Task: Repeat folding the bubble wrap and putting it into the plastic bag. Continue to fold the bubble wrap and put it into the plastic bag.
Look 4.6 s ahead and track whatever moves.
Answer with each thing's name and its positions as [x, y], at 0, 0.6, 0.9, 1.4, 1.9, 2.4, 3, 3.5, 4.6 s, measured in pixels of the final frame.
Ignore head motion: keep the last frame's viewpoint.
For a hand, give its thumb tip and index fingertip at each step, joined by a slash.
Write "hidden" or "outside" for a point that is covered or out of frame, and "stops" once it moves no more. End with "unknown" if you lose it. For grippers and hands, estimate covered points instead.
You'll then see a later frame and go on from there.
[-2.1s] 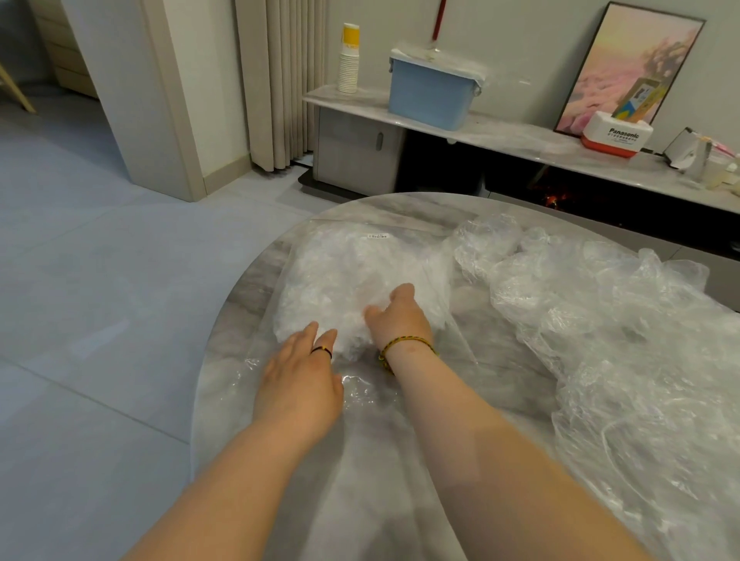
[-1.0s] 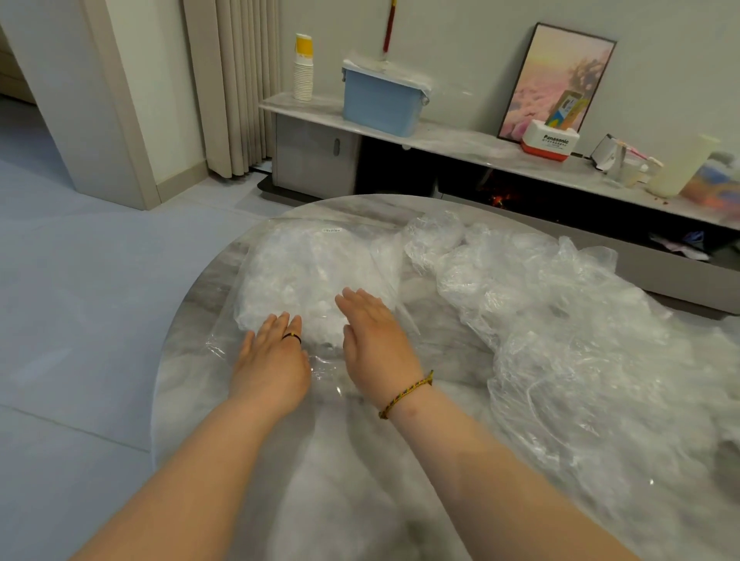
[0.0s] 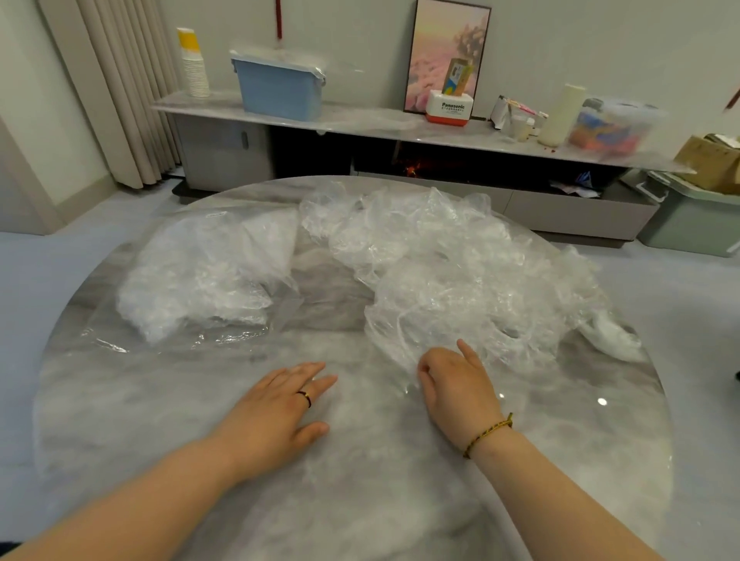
clear bubble wrap piece: [410, 335] [322, 418] [316, 433] [317, 432] [351, 445] [335, 441] [330, 441] [323, 441] [305, 435]
left hand: [334, 422]/[336, 359] [272, 460]/[307, 465] [266, 446]/[290, 450] [275, 385]/[273, 401] [346, 421]/[336, 421] [338, 459]/[328, 433] [340, 459]/[336, 385] [289, 432]/[308, 359] [262, 439]/[258, 427]
right hand: [417, 364]/[417, 372] [353, 542]/[338, 461] [374, 466]/[365, 467] [373, 405]/[371, 426] [388, 414]/[377, 378] [352, 407]/[349, 433] [352, 411]/[354, 430] [350, 422]/[350, 441] [259, 537]/[270, 499]

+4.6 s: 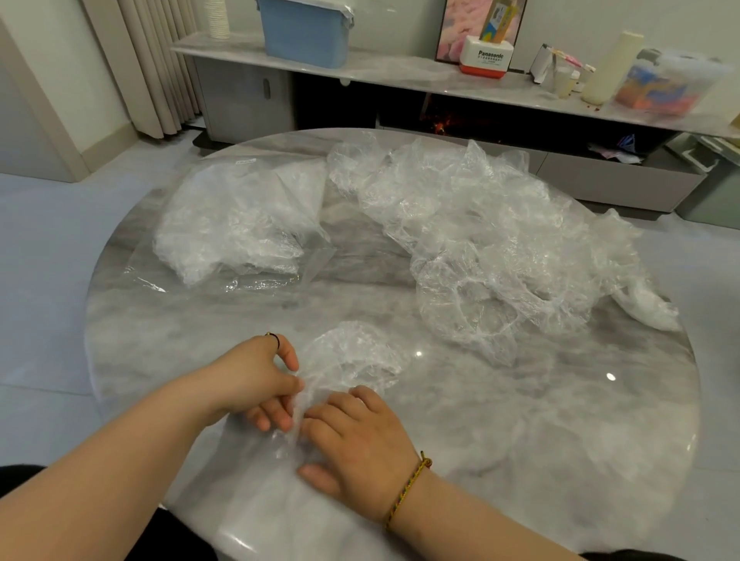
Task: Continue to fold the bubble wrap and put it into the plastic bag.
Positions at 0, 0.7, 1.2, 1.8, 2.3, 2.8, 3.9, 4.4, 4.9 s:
clear bubble wrap piece: [341, 376] [337, 373] [357, 372] [370, 373] [357, 368] [359, 364] [337, 279] [269, 238] [262, 230]
left hand: [299, 378]/[296, 367] [295, 383]/[346, 362] [342, 378]/[336, 365] [370, 361]/[356, 375] [363, 386]/[361, 315] [367, 383]/[360, 321] [266, 255]/[261, 257] [213, 276]/[215, 249] [221, 299]/[227, 279]
right hand: [299, 462]/[306, 432] [337, 427]/[329, 422] [373, 351]/[391, 369] [377, 340]/[391, 331] [368, 352]/[357, 325] [366, 355]/[368, 313] [343, 304]/[330, 302] [267, 263]/[270, 271] [262, 243]/[278, 242]

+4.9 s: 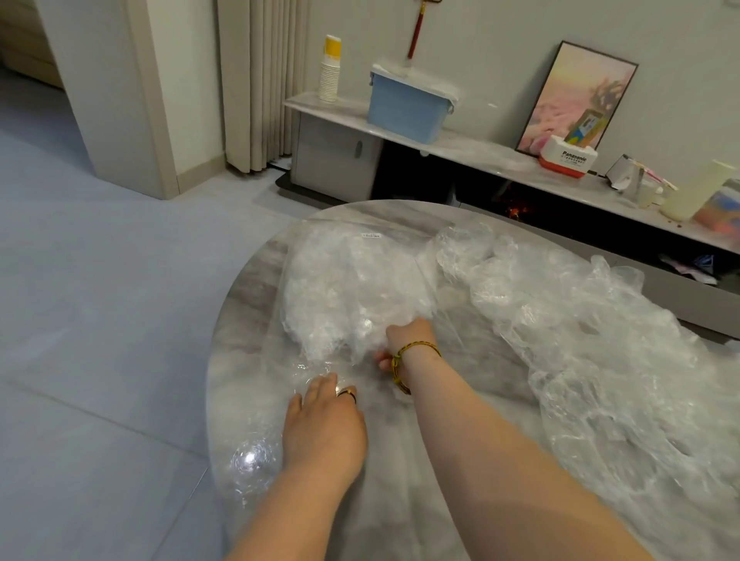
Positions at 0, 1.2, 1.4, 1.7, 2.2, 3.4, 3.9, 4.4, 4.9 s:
clear bubble wrap piece: [601, 445] [601, 445] [601, 445] [601, 445] [601, 445] [494, 502] [486, 499] [498, 514] [489, 526]
left hand: [352, 390]/[352, 363] [354, 402]/[356, 357] [349, 403]/[354, 358] [346, 394]/[347, 349] [411, 397]/[411, 346] [455, 500]/[473, 530] [468, 450]/[456, 408] [515, 506]/[479, 500] [516, 524]/[469, 523]
right hand: [390, 329]/[395, 325] [375, 317]/[377, 293] [366, 312]/[377, 283] [381, 325]/[387, 285] [523, 438]/[529, 394] [570, 548]/outside [569, 506]/[567, 501] [593, 498]/[561, 464] [542, 516]/[505, 530]

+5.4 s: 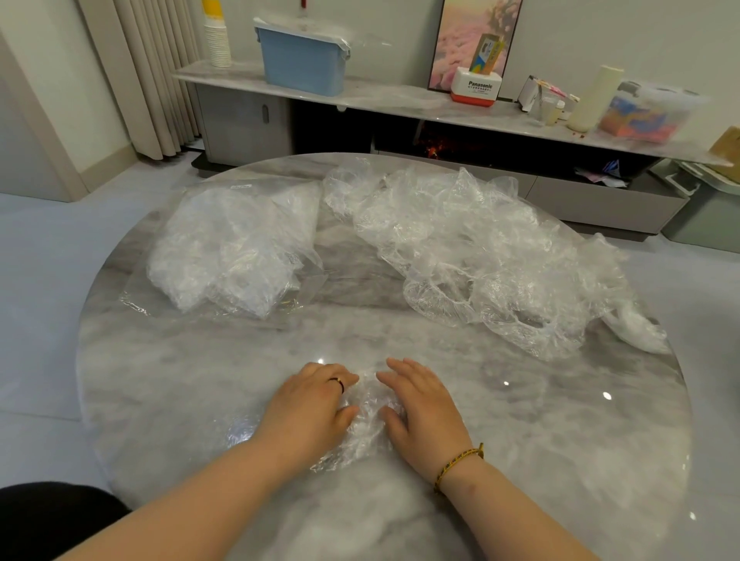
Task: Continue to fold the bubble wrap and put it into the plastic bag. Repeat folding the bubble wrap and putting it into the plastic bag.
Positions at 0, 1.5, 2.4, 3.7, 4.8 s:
clear bubble wrap piece: [362, 419] [382, 409] [369, 408] [399, 332] [263, 255]
left hand: [359, 389]/[364, 371] [373, 386]/[368, 392] [376, 417]/[361, 372] [229, 312]/[229, 280] [235, 330]/[254, 310]
right hand: [382, 403]/[373, 372] [411, 371]/[404, 353] [369, 416]/[371, 394] [400, 332]/[391, 333] [266, 265]/[261, 263]

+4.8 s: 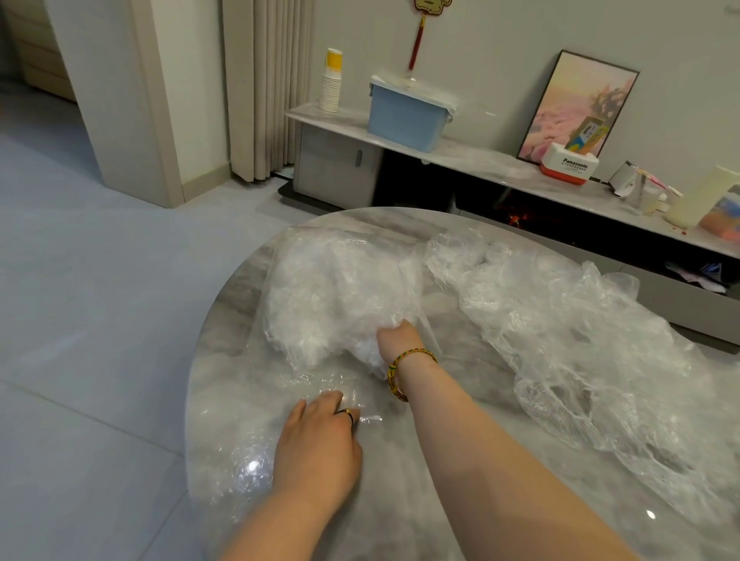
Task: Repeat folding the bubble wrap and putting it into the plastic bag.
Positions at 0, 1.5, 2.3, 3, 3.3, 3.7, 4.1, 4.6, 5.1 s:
clear plastic bag: [341, 307] [342, 293] [344, 298] [326, 296] [339, 301] [355, 311] [352, 304] [360, 305] [353, 313]
clear bubble wrap piece: [382, 324] [372, 316] [365, 324] hidden hidden hidden hidden hidden hidden
left hand: [351, 408]/[366, 384] [314, 355]/[302, 308] [318, 354]/[305, 309] [295, 341]/[297, 323] [288, 317]/[270, 299] [303, 328]/[270, 264] [283, 307]/[299, 281] [288, 294]/[299, 275] [310, 320]/[299, 262]
right hand: [380, 334]/[372, 328] [344, 314]/[362, 318] [360, 334]/[361, 337] [305, 269]/[314, 273] [323, 287]/[332, 285] [327, 282]/[337, 286] [311, 247]/[319, 251] [315, 246]/[329, 255] [352, 324]/[339, 298]

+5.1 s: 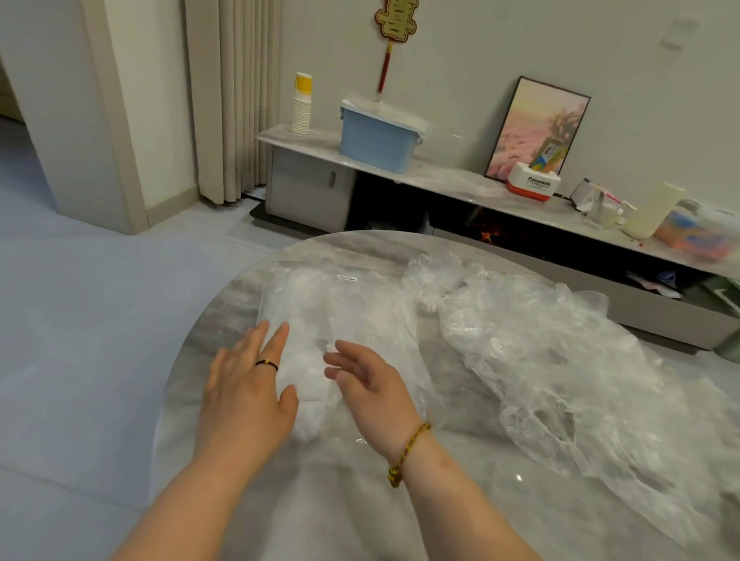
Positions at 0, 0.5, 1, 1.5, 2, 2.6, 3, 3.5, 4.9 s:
clear bubble wrap piece: [547, 428] [547, 428] [543, 424] [546, 523] outside outside outside outside outside
left hand: [290, 367]/[277, 305] [470, 542]/[444, 545] [467, 514]/[437, 510] outside/[518, 549] outside outside [467, 523]/[450, 478] outside/[486, 546] [468, 535]/[448, 497]
right hand: [336, 370]/[321, 342] [570, 475]/[575, 430] [570, 489]/[565, 464] outside outside outside outside outside/[542, 527] outside/[564, 509]

